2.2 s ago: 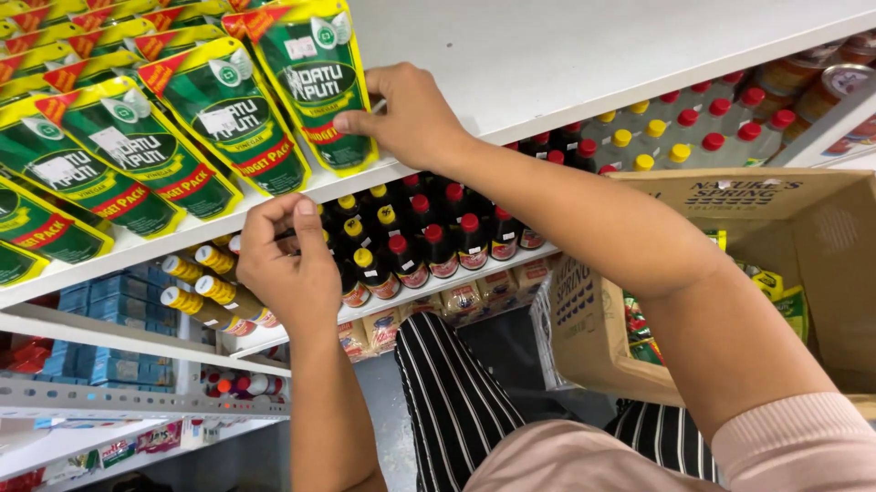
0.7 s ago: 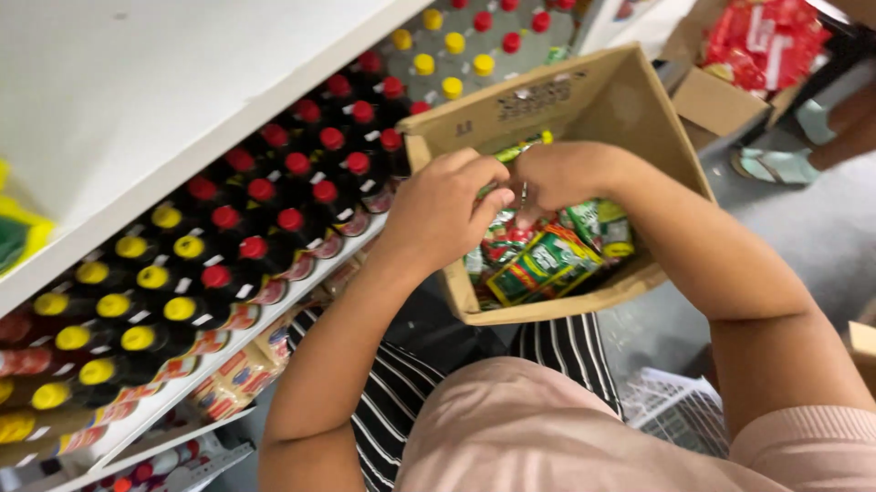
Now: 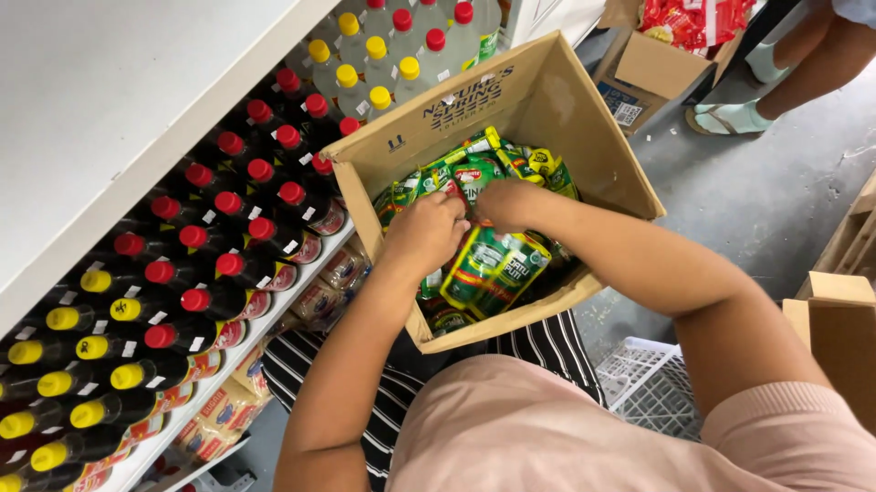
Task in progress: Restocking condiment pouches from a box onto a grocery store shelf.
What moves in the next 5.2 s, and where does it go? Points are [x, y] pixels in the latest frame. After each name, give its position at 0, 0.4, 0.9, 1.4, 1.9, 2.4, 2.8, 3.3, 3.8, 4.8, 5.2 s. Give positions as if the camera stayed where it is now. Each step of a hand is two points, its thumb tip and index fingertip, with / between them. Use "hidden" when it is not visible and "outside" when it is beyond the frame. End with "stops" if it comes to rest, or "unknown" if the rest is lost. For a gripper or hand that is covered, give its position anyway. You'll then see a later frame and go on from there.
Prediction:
green Datu Puti vinegar pouch: [493, 267] [471, 177] [364, 177] [22, 115] outside outside outside outside stops
green Datu Puti vinegar pouch: hidden [511, 282] [511, 282] [511, 282] [511, 282] [511, 282] [511, 282] [511, 282] [511, 282] [511, 282] [498, 264]
left hand: [466, 227]/[459, 220] [473, 193]/[454, 171] [330, 160]/[344, 139] outside [27, 180]/[15, 189] [64, 184]/[65, 192] [55, 194]/[57, 196] [62, 183]/[66, 188] [45, 171]/[40, 186] [472, 215]/[462, 213] [468, 216]/[456, 215]
right hand: [509, 244]/[491, 228] [470, 179]/[471, 166] [390, 212]/[367, 175] [119, 153]/[92, 125] outside outside outside outside outside [520, 244]/[497, 217] [506, 243]/[492, 236]

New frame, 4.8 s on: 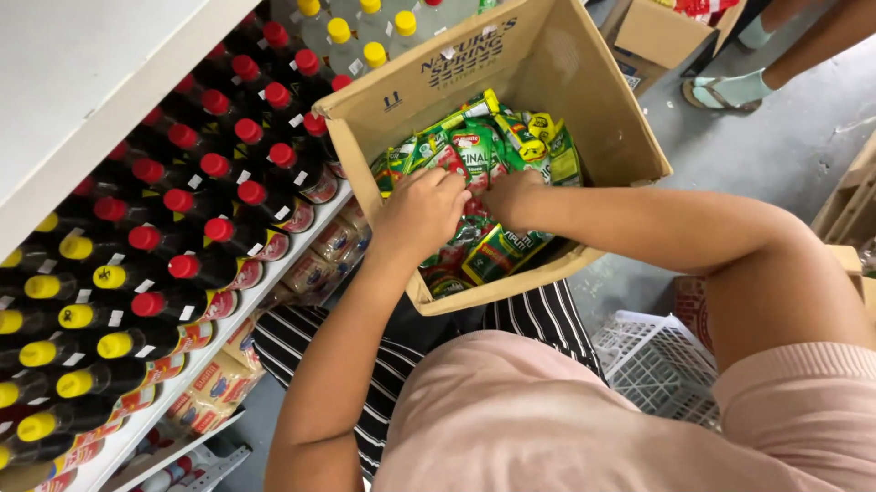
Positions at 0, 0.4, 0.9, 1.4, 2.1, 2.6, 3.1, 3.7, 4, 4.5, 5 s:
green Datu Puti vinegar pouch: [504, 250] [494, 247] [468, 193] [408, 184] [145, 172] outside outside outside outside outside outside
left hand: [469, 197]/[459, 195] [465, 198]/[452, 197] [475, 198]/[447, 170] [423, 176]/[408, 156] [209, 149]/[198, 132] outside [21, 100]/outside [12, 93]/outside [19, 93]/[3, 105] [11, 102]/outside [386, 144]/[371, 136]
right hand: [514, 228]/[491, 200] [500, 226]/[486, 220] [473, 190]/[464, 156] [440, 104]/[429, 132] [274, 213]/[260, 160] outside outside outside outside outside [506, 199]/[486, 168]

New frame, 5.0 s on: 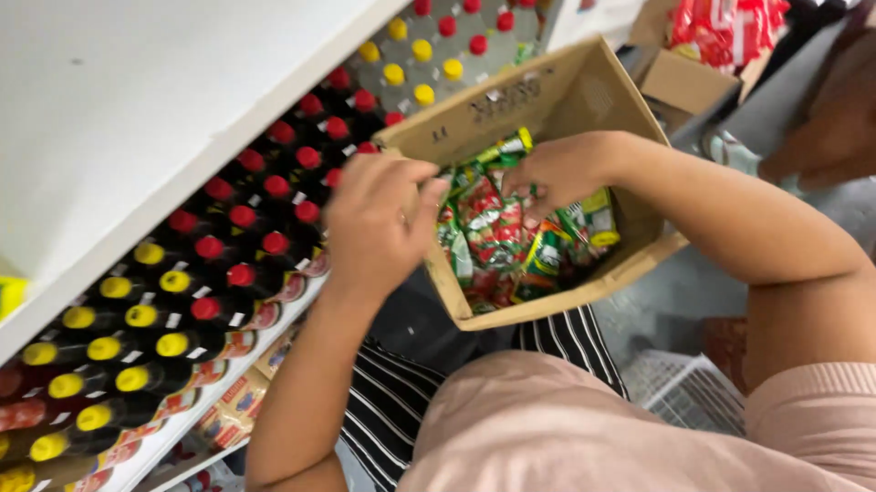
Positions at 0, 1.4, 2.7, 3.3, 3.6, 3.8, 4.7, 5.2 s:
green Datu Puti vinegar pouch: [545, 258] [474, 164] outside outside outside outside outside hidden
left hand: [435, 182]/[422, 175] [477, 184]/[472, 174] [116, 151]/[98, 163] [135, 151]/[114, 164] [135, 150]/[113, 165] [139, 150]/[118, 165] [131, 148]/[112, 159] [451, 147]/[450, 139]
right hand: [530, 230]/[511, 202] [505, 167]/[494, 148] outside outside outside outside outside [472, 179]/[471, 174]

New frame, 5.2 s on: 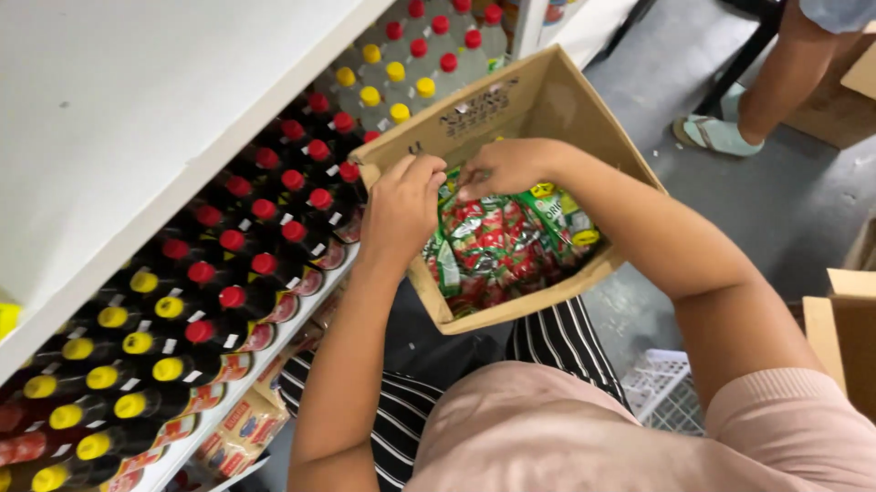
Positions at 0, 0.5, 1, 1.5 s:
green Datu Puti vinegar pouch: hidden hidden [455, 238] [444, 168]
left hand: [437, 173]/[436, 165] [417, 171]/[418, 165] [416, 168]/[417, 164] [390, 165]/[400, 145]
right hand: [463, 199]/[463, 194] [400, 201]/[403, 217] [450, 242]/[445, 229] [466, 196]/[459, 175]

